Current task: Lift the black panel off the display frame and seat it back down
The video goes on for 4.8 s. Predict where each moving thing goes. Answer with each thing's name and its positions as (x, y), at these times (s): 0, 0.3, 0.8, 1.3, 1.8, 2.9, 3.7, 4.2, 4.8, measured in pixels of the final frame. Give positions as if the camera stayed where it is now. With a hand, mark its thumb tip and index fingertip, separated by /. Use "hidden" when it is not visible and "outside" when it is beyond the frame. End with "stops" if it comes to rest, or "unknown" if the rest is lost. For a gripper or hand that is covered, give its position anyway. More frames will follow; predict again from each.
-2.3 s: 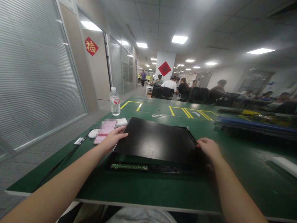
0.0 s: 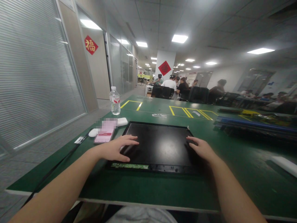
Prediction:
left hand: (127, 160)/(138, 144) (123, 162)/(137, 145) (123, 161)/(138, 148) (123, 162)/(137, 147) (131, 146)/(133, 137) (124, 140)/(130, 135) (130, 135)/(126, 127) (129, 137)/(128, 129) (129, 135)/(129, 126)
right hand: (190, 143)/(186, 139) (190, 145)/(186, 141) (190, 145)/(186, 143) (190, 145)/(186, 143) (197, 141)/(194, 140) (198, 146)/(196, 143) stops

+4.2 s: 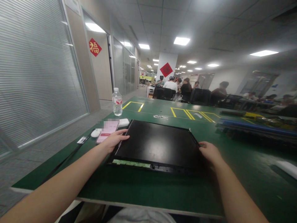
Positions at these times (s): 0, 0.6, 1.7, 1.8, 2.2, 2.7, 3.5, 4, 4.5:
thin black panel: (160, 142) (160, 142) (159, 142) (158, 141) (158, 141) (159, 138) (181, 129) (219, 132) (219, 138)
left hand: (130, 138)/(130, 130) (131, 136)/(131, 127) (132, 135)/(132, 126) (132, 134)/(132, 125) (133, 133)/(133, 123) (132, 132)/(132, 120) (132, 130)/(132, 125) (137, 144)/(137, 134) (136, 145)/(138, 138)
right hand: (201, 149)/(198, 145) (199, 148)/(197, 145) (199, 148)/(197, 144) (198, 148)/(196, 143) (198, 147)/(196, 143) (197, 141)/(195, 143) (217, 136)/(215, 137) (231, 141)/(238, 142) (228, 144)/(235, 144)

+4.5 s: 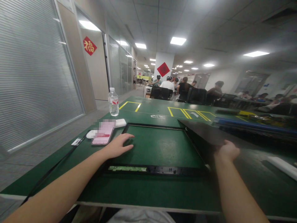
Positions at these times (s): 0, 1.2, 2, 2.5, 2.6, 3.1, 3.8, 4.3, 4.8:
thin black panel: (213, 136) (209, 134) (189, 125) (170, 130) (166, 131) (153, 133) (148, 133) (151, 135) (153, 138)
left hand: (133, 146)/(135, 138) (133, 147)/(135, 140) (129, 131)/(131, 128) (120, 124)/(128, 125) (122, 125)/(130, 124) (118, 126)/(122, 121) (116, 127)/(119, 119) (120, 128)/(123, 121) (123, 130)/(127, 123)
right hand: (222, 141)/(229, 142) (213, 142)/(219, 140) (222, 137)/(219, 135) (213, 136)/(213, 134) (210, 136)/(210, 134) (195, 141)/(190, 138) (194, 139)/(191, 135) (195, 138)/(193, 137) (196, 140)/(195, 140)

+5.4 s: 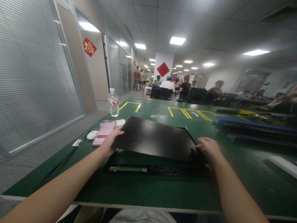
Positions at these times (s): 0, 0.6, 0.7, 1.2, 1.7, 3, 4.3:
left hand: (126, 133)/(129, 125) (126, 134)/(130, 125) (126, 134)/(130, 125) (126, 135)/(128, 127) (126, 135)/(128, 128) (125, 136)/(126, 129) (127, 135)/(128, 131)

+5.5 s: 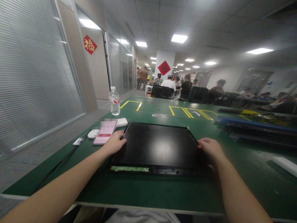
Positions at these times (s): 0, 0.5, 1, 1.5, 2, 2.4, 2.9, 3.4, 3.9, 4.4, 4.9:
left hand: (129, 140)/(126, 139) (126, 140)/(126, 140) (126, 141)/(126, 140) (126, 140)/(126, 140) (130, 147)/(132, 138) (129, 159)/(136, 144) (122, 165)/(136, 146) (123, 163)/(138, 147) (124, 162)/(137, 148) (126, 142)/(132, 138) (120, 143)/(131, 138)
right hand: (200, 142)/(197, 143) (200, 142)/(197, 143) (200, 141)/(198, 143) (200, 142)/(198, 143) (200, 142)/(197, 143) (200, 142)/(197, 143) (198, 142)/(195, 141) (192, 146)/(186, 143) (192, 146)/(187, 143) (196, 143)/(192, 141) (199, 148)/(195, 144)

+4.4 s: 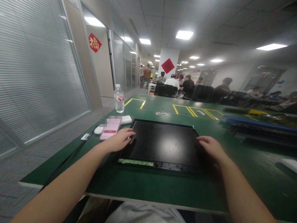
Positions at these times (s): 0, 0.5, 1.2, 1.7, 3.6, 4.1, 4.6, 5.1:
left hand: (131, 139)/(136, 135) (125, 139)/(136, 135) (124, 140)/(133, 141) (126, 140)/(135, 135) unknown
right hand: (201, 142)/(196, 140) (204, 147)/(199, 143) (204, 149)/(199, 144) (201, 150)/(197, 143) (205, 148)/(199, 143) stops

